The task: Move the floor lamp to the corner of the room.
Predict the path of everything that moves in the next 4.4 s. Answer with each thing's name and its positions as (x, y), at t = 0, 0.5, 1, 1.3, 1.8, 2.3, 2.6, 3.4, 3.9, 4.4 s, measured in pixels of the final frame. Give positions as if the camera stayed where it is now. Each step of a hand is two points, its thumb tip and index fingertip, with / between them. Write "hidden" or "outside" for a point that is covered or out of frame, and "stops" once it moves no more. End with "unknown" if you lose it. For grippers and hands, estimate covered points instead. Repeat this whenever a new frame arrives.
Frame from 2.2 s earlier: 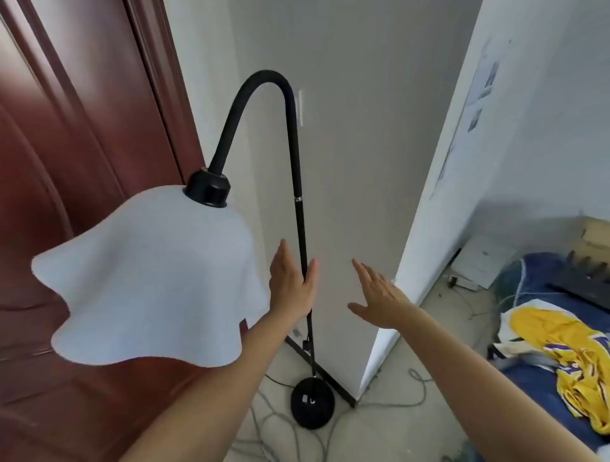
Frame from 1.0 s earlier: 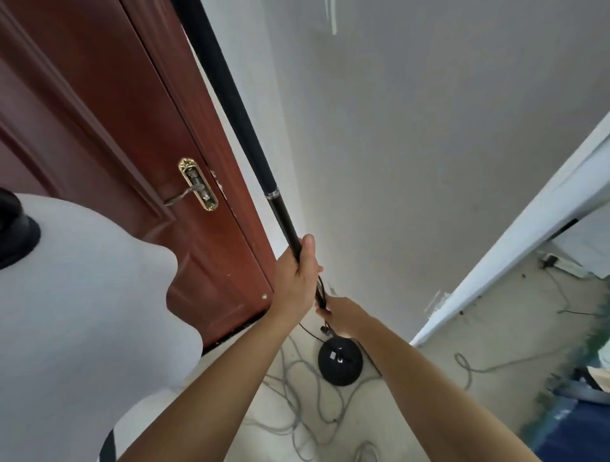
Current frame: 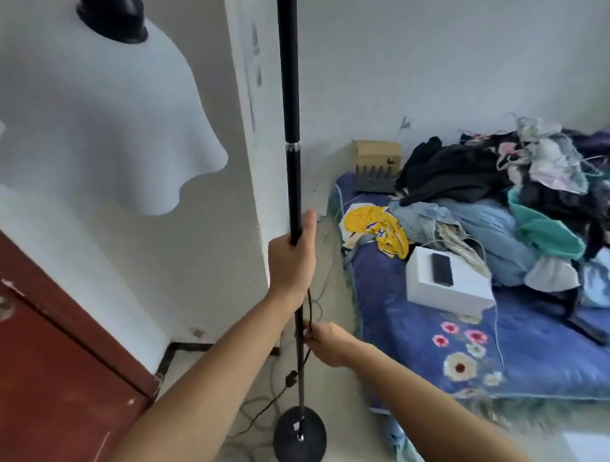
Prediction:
black floor lamp with white shade: (295, 191) outside outside outside hidden hidden hidden hidden hidden hidden
black power cord with inline switch: (291, 379) outside outside outside outside outside outside outside outside outside
left hand: (315, 213)/(299, 261) outside outside outside unknown
right hand: (307, 335)/(298, 330) outside/(501, 454) outside outside outside outside outside outside outside outside

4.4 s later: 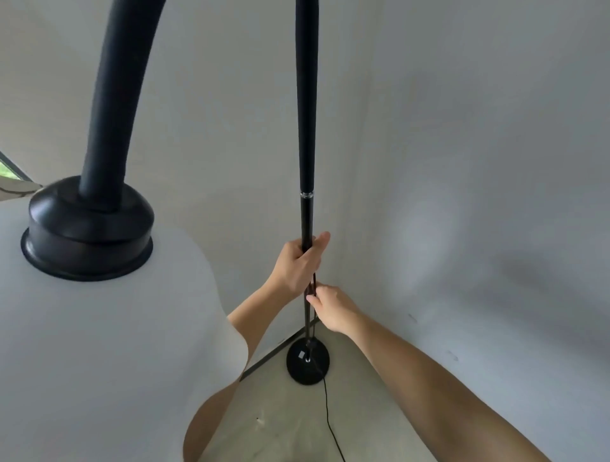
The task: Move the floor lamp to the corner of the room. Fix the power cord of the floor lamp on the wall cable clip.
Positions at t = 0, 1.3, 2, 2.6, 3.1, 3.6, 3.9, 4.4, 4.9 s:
black floor lamp with white shade: (307, 217) (307, 335) stops
black power cord with inline switch: (315, 357) (405, 306) (439, 309) (429, 320) (418, 328) (408, 327) (384, 329) (381, 321) (384, 312)
left hand: (326, 233)/(312, 260) (381, 257)/(383, 258) (425, 288)/(420, 295) (385, 274)/(384, 276) (432, 335)/(425, 337) (411, 324)/(397, 320) (406, 346)/(405, 347) (398, 334)/(399, 336) (398, 331)/(399, 337)
right hand: (310, 294)/(315, 301) (411, 326)/(404, 337) (438, 316)/(424, 321) (467, 347)/(461, 367) (460, 363)/(444, 375) (427, 397)/(416, 414) (419, 389)/(408, 398) (407, 373)/(402, 381) (407, 372)/(401, 373)

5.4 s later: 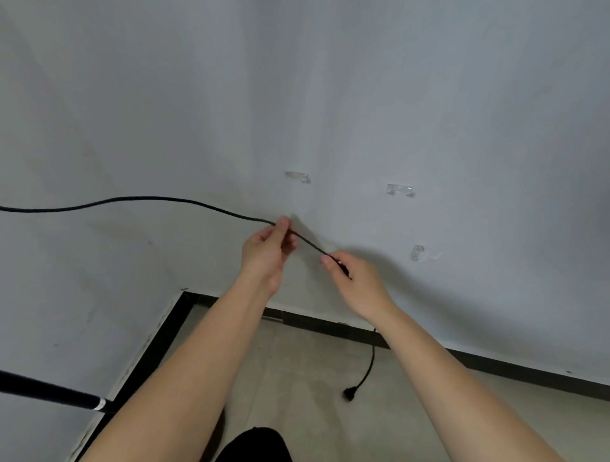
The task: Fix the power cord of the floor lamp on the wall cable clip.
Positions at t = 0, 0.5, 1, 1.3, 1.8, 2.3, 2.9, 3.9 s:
black power cord with inline switch: (243, 216) (232, 214) (227, 218) (226, 216) (234, 218) (254, 196) (270, 196) (281, 195)
left hand: (285, 221)/(291, 225) (275, 189)/(283, 198) (278, 178)/(285, 194) (278, 179)/(285, 193) (261, 195)/(276, 213) (325, 186)/(327, 191) (377, 207)/(380, 219) (381, 193)/(378, 197)
right hand: (326, 257)/(323, 265) (320, 210)/(314, 217) (312, 167)/(312, 169) (319, 196)/(321, 199) (338, 226)/(329, 235) (373, 245)/(363, 254) (391, 222)/(384, 222) (439, 201)/(432, 217)

